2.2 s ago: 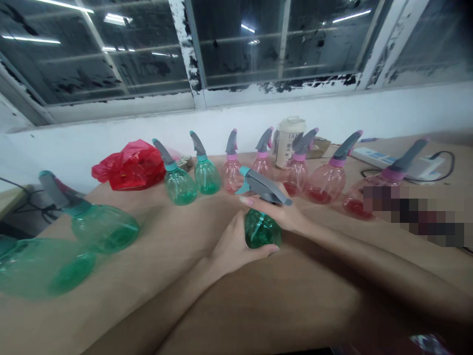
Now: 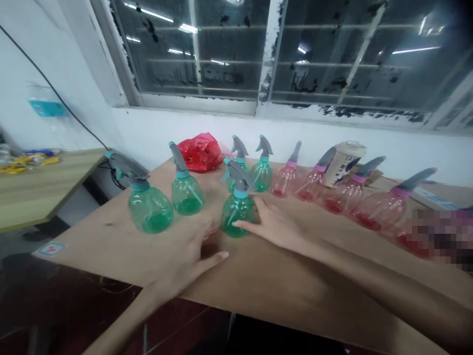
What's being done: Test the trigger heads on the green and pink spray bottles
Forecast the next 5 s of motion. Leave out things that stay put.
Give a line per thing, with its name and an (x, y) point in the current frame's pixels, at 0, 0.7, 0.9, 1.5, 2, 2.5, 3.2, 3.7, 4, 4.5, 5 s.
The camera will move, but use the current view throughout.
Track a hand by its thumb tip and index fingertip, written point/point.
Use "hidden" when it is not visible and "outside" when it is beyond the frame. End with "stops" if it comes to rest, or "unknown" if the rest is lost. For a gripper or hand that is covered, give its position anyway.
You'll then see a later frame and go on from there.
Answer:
green spray bottle: (239, 206) (216, 182) (216, 181) (215, 176) stops
green spray bottle: (239, 161) (239, 161) (239, 161) (238, 173) (248, 183) (311, 214) (335, 224) (331, 219) (325, 215) (323, 215) (327, 217)
left hand: (223, 254)/(218, 222) (204, 257)/(205, 238) (204, 256)/(205, 239) (201, 250)/(199, 240) (201, 249)/(200, 239) (248, 246)/(246, 229) (344, 255)/(328, 216) (335, 251)/(321, 207) (329, 244)/(316, 202) (328, 244)/(314, 205) (331, 250)/(316, 209)
right hand: (236, 223)/(247, 199) (210, 190)/(226, 176) (210, 190)/(225, 174) (233, 165)/(242, 161) (241, 175)/(250, 181) (310, 212)/(313, 220) (349, 230)/(345, 224) (326, 199)/(318, 184) (318, 194)/(309, 182) (316, 195)/(307, 183) (322, 190)/(325, 198)

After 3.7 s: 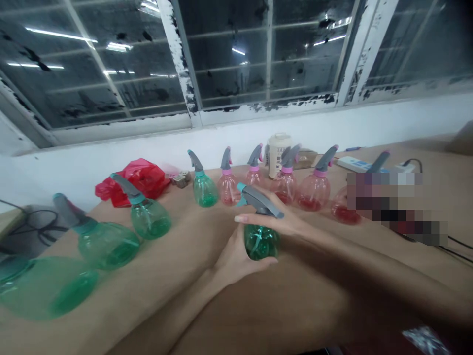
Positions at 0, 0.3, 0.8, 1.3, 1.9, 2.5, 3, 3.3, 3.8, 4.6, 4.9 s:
green spray bottle: (260, 231) (254, 226) (254, 223) (256, 226) stops
right hand: (239, 219)/(236, 201) (234, 214)/(230, 200) (237, 212)/(230, 201) (238, 207)/(246, 213) (241, 210)/(243, 209) (246, 213)/(239, 203) (245, 215)/(240, 209) (238, 209)/(244, 213) (242, 212)/(239, 201) (245, 216)/(236, 205) (240, 212)/(237, 207)

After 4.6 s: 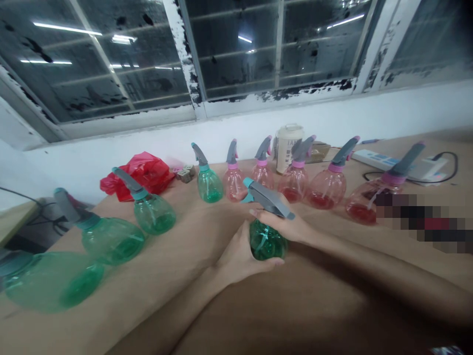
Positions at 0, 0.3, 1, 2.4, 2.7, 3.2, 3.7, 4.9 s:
right hand: (253, 214)/(242, 202) (248, 210)/(244, 204) (251, 210)/(250, 204) (250, 211)/(245, 200) (248, 209)/(249, 206) stops

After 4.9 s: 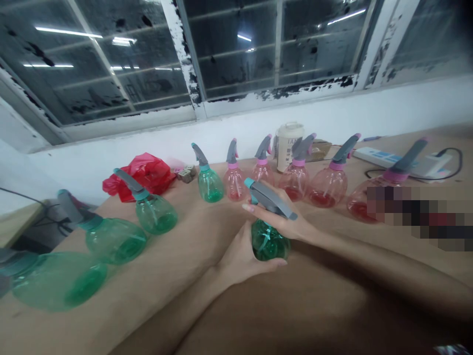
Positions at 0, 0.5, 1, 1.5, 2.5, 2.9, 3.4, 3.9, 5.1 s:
green spray bottle: (270, 230) (269, 231) (274, 228) (238, 225) (185, 196) (184, 194) stops
green spray bottle: (210, 180) (210, 180) (210, 180) (210, 180) (210, 180) (210, 180) (209, 183) (207, 179) (263, 237)
left hand: (283, 264)/(265, 213) (284, 264)/(269, 216) (282, 267)/(269, 221) (229, 259)/(215, 223) (213, 262)/(211, 265) (216, 262)/(216, 263) (216, 262)/(216, 263) (216, 261)/(215, 264) (269, 275)/(256, 228)
right hand: (247, 209)/(251, 205) (250, 209)/(251, 204) (270, 256)/(274, 219) (227, 246)/(245, 210) (169, 209)/(193, 187) (167, 206)/(193, 186) (199, 177)/(215, 170) (192, 162)/(204, 164) (261, 233)/(263, 221)

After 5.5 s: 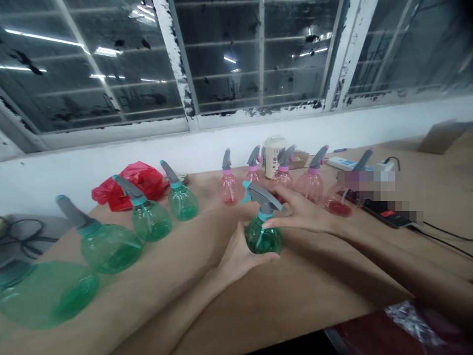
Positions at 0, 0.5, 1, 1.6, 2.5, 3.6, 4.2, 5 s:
right hand: (264, 226)/(257, 196) (238, 218)/(230, 199) unknown

